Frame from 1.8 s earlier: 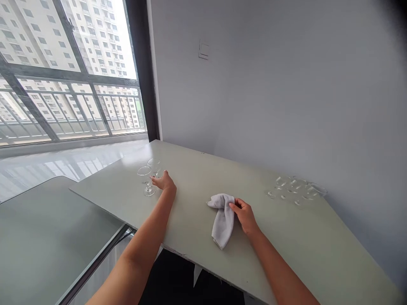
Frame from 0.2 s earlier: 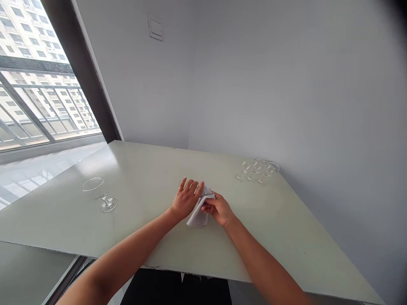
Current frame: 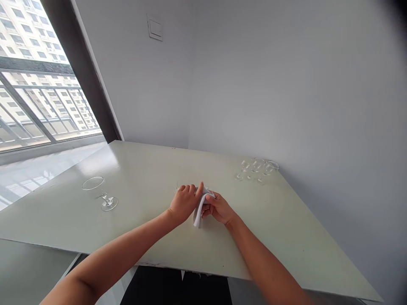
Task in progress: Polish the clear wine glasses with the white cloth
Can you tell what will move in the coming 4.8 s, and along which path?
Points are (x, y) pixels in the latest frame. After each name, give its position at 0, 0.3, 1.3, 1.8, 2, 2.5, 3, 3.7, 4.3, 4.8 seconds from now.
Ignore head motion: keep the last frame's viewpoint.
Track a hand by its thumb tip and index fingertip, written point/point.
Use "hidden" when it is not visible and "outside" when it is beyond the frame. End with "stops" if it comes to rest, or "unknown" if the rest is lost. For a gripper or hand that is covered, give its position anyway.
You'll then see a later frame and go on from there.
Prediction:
white cloth: (200, 208) (199, 209) (194, 209) (187, 220) (192, 211) (195, 194) (210, 194) (209, 185) (205, 189) (200, 205)
clear wine glass: (197, 194) (200, 202) (194, 200) (190, 211) (183, 215) (187, 199) (206, 202) (209, 185) (207, 182) (201, 186)
left hand: (193, 195)/(202, 185) (193, 205)/(196, 197) (186, 202)/(185, 203) (182, 211)/(174, 216) (178, 211)/(174, 223) (179, 204)/(175, 209) (199, 208)/(200, 197) (208, 196)/(210, 195) (205, 200)/(203, 181) (206, 187)/(207, 182)
right hand: (205, 197)/(201, 198) (199, 211)/(197, 209) (196, 208)/(194, 207) (191, 221)/(188, 220) (194, 219)/(188, 219) (194, 214)/(188, 199) (216, 187)/(213, 193) (206, 197)/(202, 187) (206, 191)/(204, 188) (204, 198)/(203, 201)

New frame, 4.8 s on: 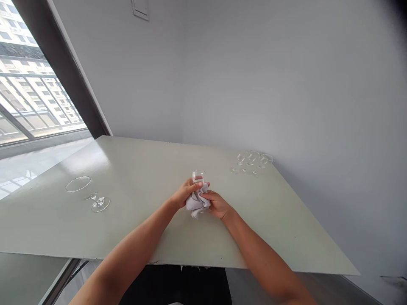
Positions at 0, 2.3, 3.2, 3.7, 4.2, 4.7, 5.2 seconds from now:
white cloth: (197, 201) (198, 229) (198, 225) (192, 204) (200, 197) (198, 196) (193, 200)
clear wine glass: (198, 183) (216, 187) (247, 168) (243, 171) stops
clear wine glass: (88, 193) (88, 193) (88, 193) (88, 193) (84, 194) (171, 165) (190, 176)
left hand: (202, 182)/(203, 177) (214, 200)/(204, 175) (206, 192)/(205, 183) (176, 182)/(175, 171) (99, 195)/(86, 191) (177, 172)/(166, 161) (191, 184)/(183, 169)
right hand: (200, 193)/(199, 196) (211, 182)/(210, 181) (241, 178)/(244, 178) (198, 189)/(202, 197) (204, 181)/(207, 182) (207, 178)/(209, 177) (208, 177)/(200, 178)

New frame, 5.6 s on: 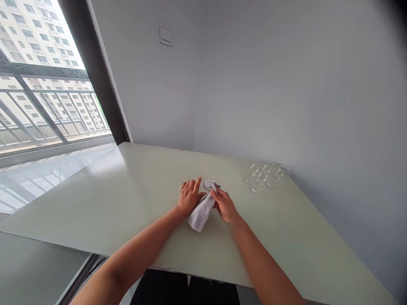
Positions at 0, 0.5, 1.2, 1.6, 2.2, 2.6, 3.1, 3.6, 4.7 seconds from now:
white cloth: (202, 211) (203, 215) (211, 217) (210, 209) (206, 214) (207, 206) (201, 211) (231, 186) (216, 183)
clear wine glass: (206, 187) (206, 192) (208, 200) (207, 191) (204, 197) (204, 194) (195, 203) (199, 183) (208, 191)
left hand: (205, 192)/(201, 179) (200, 192)/(203, 183) (208, 207)/(206, 201) (206, 196)/(200, 194) (198, 199)/(191, 203) (197, 198)/(195, 194) (191, 204)/(189, 212) (196, 189)/(194, 194) (204, 193)/(208, 195)
right hand: (214, 190)/(207, 190) (214, 201)/(204, 195) (214, 211)/(210, 205) (215, 205)/(211, 196) (211, 210)/(206, 200) (212, 198)/(208, 194) (204, 210)/(197, 209) (234, 189)/(227, 179) (206, 196)/(204, 183)

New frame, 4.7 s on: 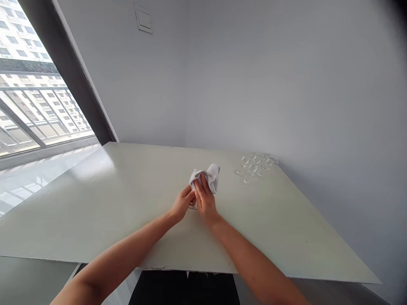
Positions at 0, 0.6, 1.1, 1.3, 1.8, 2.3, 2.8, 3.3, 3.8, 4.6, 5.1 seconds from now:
white cloth: (206, 178) (189, 202) (199, 192) (190, 189) (192, 203) (181, 214) (182, 220) (182, 219) (184, 217) (184, 190) (192, 184)
clear wine glass: (198, 186) (188, 185) (180, 182) (176, 181) (182, 182) (176, 182) (227, 180) (270, 175) (263, 174) stops
left hand: (196, 190)/(200, 190) (193, 188)/(191, 176) (184, 180)/(180, 175) (180, 179)/(177, 177) (184, 179)/(178, 173) (186, 186)/(172, 174) (201, 207)/(199, 185) (197, 202)/(200, 194) (194, 200)/(198, 190) (175, 171)/(171, 163) (200, 192)/(200, 181)
right hand: (197, 192)/(195, 179) (194, 191)/(189, 194) (204, 185)/(201, 190) (193, 199)/(186, 198) (200, 186)/(194, 186) (194, 192)/(193, 193) (219, 179)/(218, 178) (263, 181)/(262, 185) (257, 180)/(264, 180) (268, 191)/(269, 191) (264, 192)/(265, 191)

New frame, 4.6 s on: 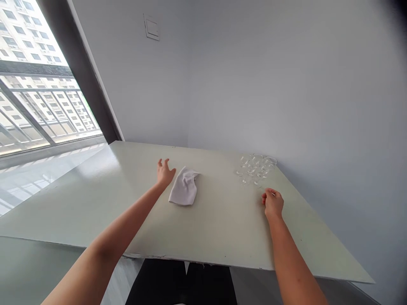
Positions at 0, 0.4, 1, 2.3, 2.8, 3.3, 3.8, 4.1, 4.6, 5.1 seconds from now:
white cloth: (184, 187) (192, 182) (159, 160) (91, 200) (181, 209) (181, 187) (214, 166) (211, 192) (294, 216) (224, 211)
left hand: (176, 169)/(173, 161) (200, 190)/(200, 180) (167, 165)/(165, 159) (107, 201)/(103, 192) (181, 210)/(182, 193) (171, 211)/(170, 203) (173, 208)/(175, 201) (174, 209)/(175, 202) (175, 208)/(176, 202) (181, 206)/(183, 198)
right hand: (265, 190)/(267, 190) (262, 191)/(263, 191) (263, 191)/(264, 191) (269, 191)/(269, 186) (200, 199)/(197, 193) (169, 198)/(178, 184) (204, 167)/(211, 162) (202, 202)/(205, 188) (274, 210)/(283, 205) (212, 198)/(215, 205)

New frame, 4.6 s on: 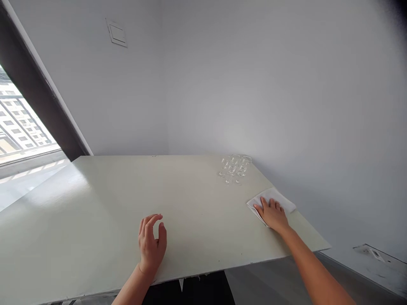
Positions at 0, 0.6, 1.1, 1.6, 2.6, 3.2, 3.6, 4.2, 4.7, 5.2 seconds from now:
white cloth: (271, 206) (212, 215) stops
clear wine glass: (229, 172) (229, 172) (229, 172) (228, 171) (113, 171) stops
clear wine glass: (223, 166) (223, 166) (223, 166) (223, 166) (223, 166) (223, 166) (227, 167) (146, 170) (110, 176) (107, 177)
left hand: (161, 224)/(162, 217) (168, 220)/(170, 211) (221, 183)/(220, 178) (232, 179)/(230, 177) (118, 174)/(111, 173) (211, 173)/(209, 169) (230, 172)/(227, 170) (153, 174)/(151, 175) (121, 179)/(116, 180) (109, 189)/(101, 187)
right hand: (255, 204)/(262, 198) (199, 205)/(203, 210) (195, 202)/(193, 205) (195, 202)/(195, 206) (191, 203)/(198, 207) (193, 202)/(197, 207) (194, 200)/(190, 201) (191, 202)/(196, 207) (191, 202)/(196, 207) (206, 185)/(206, 185)

